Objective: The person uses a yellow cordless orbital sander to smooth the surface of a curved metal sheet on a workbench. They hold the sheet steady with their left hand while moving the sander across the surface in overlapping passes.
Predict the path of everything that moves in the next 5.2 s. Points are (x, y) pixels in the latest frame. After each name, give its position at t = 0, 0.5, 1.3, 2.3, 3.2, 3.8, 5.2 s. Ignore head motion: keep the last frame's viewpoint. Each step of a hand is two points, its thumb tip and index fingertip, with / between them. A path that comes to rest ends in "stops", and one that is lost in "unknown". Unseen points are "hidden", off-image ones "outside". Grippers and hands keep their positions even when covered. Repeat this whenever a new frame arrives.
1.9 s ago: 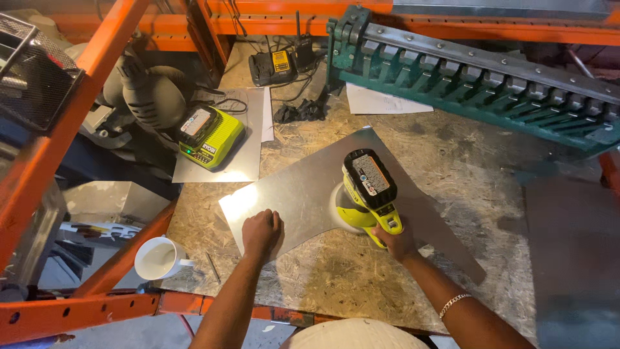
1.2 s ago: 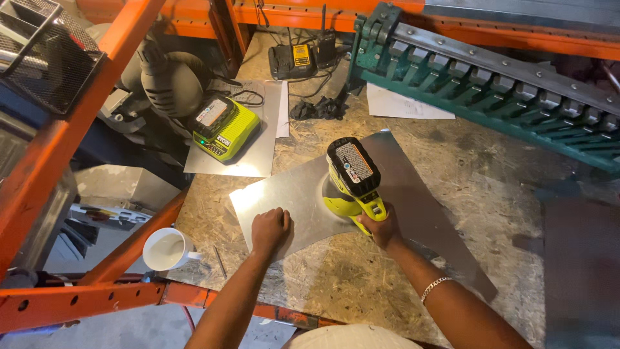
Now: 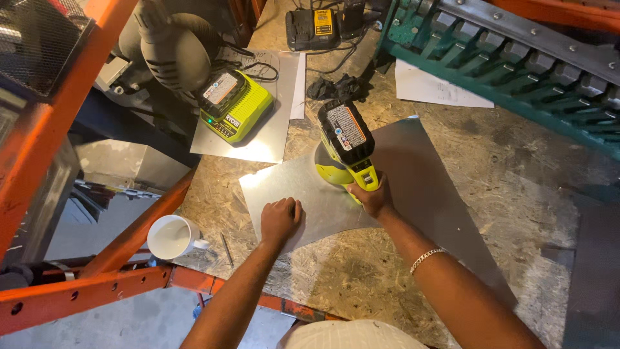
yellow cordless orbital sander: (345, 149) (356, 167) (375, 188) (363, 197) (338, 158) (341, 151) (345, 156)
curved metal sheet: (384, 177) (385, 181) (385, 183) (385, 183) (383, 177) (384, 177) (408, 175)
left hand: (298, 203)/(292, 212) (299, 204)/(292, 212) (298, 203)/(293, 214) (298, 204)/(293, 215) (298, 203)/(292, 214) (278, 233)/(263, 212) (306, 245)/(296, 211)
right hand: (346, 187)/(356, 192) (354, 203)/(364, 207) (375, 223)/(386, 229) (365, 237)/(375, 240) (341, 198)/(351, 202) (344, 189)/(352, 192) (349, 195)/(358, 200)

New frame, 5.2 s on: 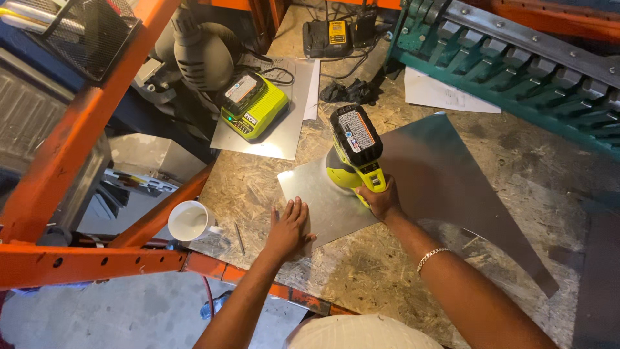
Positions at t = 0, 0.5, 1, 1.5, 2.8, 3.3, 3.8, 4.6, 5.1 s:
yellow cordless orbital sander: (354, 152) (346, 156) (326, 161) (301, 168) (378, 148) (360, 155) (334, 161) (307, 175) (326, 170)
left hand: (315, 238)/(306, 205) (322, 237)/(312, 205) (330, 248)/(327, 232) (336, 254)/(325, 229) (348, 255)/(331, 238) (348, 255)/(328, 234) (348, 256)/(328, 231) (347, 265)/(327, 236) (348, 265)/(330, 234)
right hand: (357, 188)/(365, 194) (348, 190)/(358, 194) (332, 198)/(341, 196) (311, 203)/(327, 192) (378, 183)/(384, 186) (364, 191)/(372, 194) (340, 197)/(345, 197) (319, 210)/(324, 202) (334, 208)/(336, 206)

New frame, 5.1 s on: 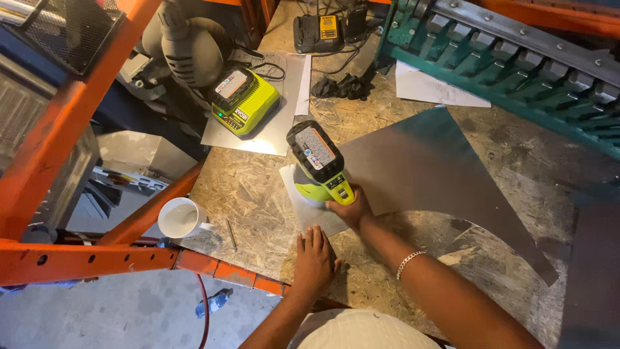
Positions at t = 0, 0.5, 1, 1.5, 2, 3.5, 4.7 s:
yellow cordless orbital sander: (318, 166) (341, 157) (356, 160) (343, 161) (316, 167) (384, 166) (326, 176)
right hand: (326, 203)/(328, 201) (345, 194)/(350, 194) (358, 195)/(364, 196) (346, 198)/(354, 199) (324, 203)/(329, 201) (380, 202)/(387, 209) (333, 213)/(341, 208)

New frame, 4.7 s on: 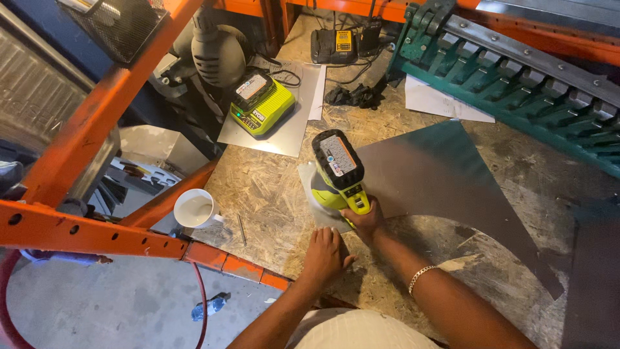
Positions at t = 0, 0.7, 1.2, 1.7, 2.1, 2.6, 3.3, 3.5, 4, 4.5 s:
yellow cordless orbital sander: (337, 175) (353, 176) (401, 168) (427, 175) (394, 179) (352, 179) (333, 188) (346, 186) (397, 176) (433, 181)
left hand: (358, 257)/(335, 235) (351, 268)/(334, 235) (352, 266)/(336, 237) (350, 265)/(336, 236) (356, 270)/(341, 239) (355, 272)/(338, 235) (356, 276)/(334, 250) (355, 276)/(335, 249) (353, 272)/(336, 245) (350, 270)/(337, 244)
right hand: (342, 211)/(350, 208) (356, 211)/(361, 212) (398, 201)/(405, 205) (419, 207)/(425, 214) (392, 214)/(398, 218) (356, 215)/(362, 214) (342, 224)/(350, 218) (350, 221)/(354, 218) (394, 212)/(399, 214) (425, 210)/(431, 216)

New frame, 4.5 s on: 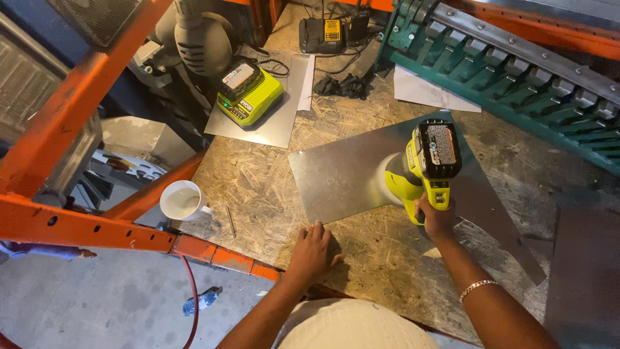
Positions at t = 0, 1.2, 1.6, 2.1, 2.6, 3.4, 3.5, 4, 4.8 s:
yellow cordless orbital sander: (422, 169) (357, 175) (366, 172) (350, 175) (331, 189) (335, 193) (342, 188) (388, 174) (463, 175)
left hand: (341, 257)/(328, 232) (297, 209)/(294, 186) (295, 184)/(300, 162) (298, 164)/(298, 167) (297, 165)/(298, 167) (297, 165)/(298, 166) (298, 165)/(297, 165) (304, 170)/(300, 166) (300, 171)/(296, 172)
right hand: (414, 197)/(420, 203) (359, 210)/(367, 212) (367, 209)/(375, 209) (354, 212)/(360, 213) (340, 226)/(343, 221) (344, 230)/(353, 227) (348, 225)/(354, 226) (387, 207)/(393, 214) (450, 207)/(457, 215)

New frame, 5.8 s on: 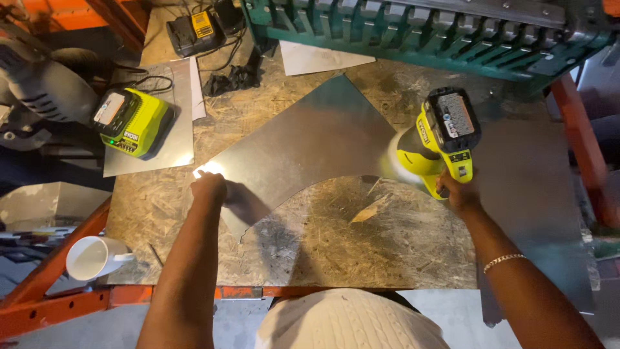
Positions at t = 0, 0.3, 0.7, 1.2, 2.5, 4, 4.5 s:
yellow cordless orbital sander: (438, 142) (420, 147) (370, 135) (311, 136) (351, 132) (355, 91) (344, 83)
left hand: (221, 194)/(216, 184) (223, 200)/(211, 183) (216, 196)/(205, 179) (225, 190)/(207, 176) (226, 198)/(206, 175) (220, 188)/(204, 172) (230, 186)/(209, 175)
right hand: (434, 181)/(438, 184) (419, 183)/(423, 185) (374, 167)/(377, 173) (320, 168)/(326, 169) (356, 165)/(361, 165) (356, 125)/(363, 130) (344, 116)/(351, 120)

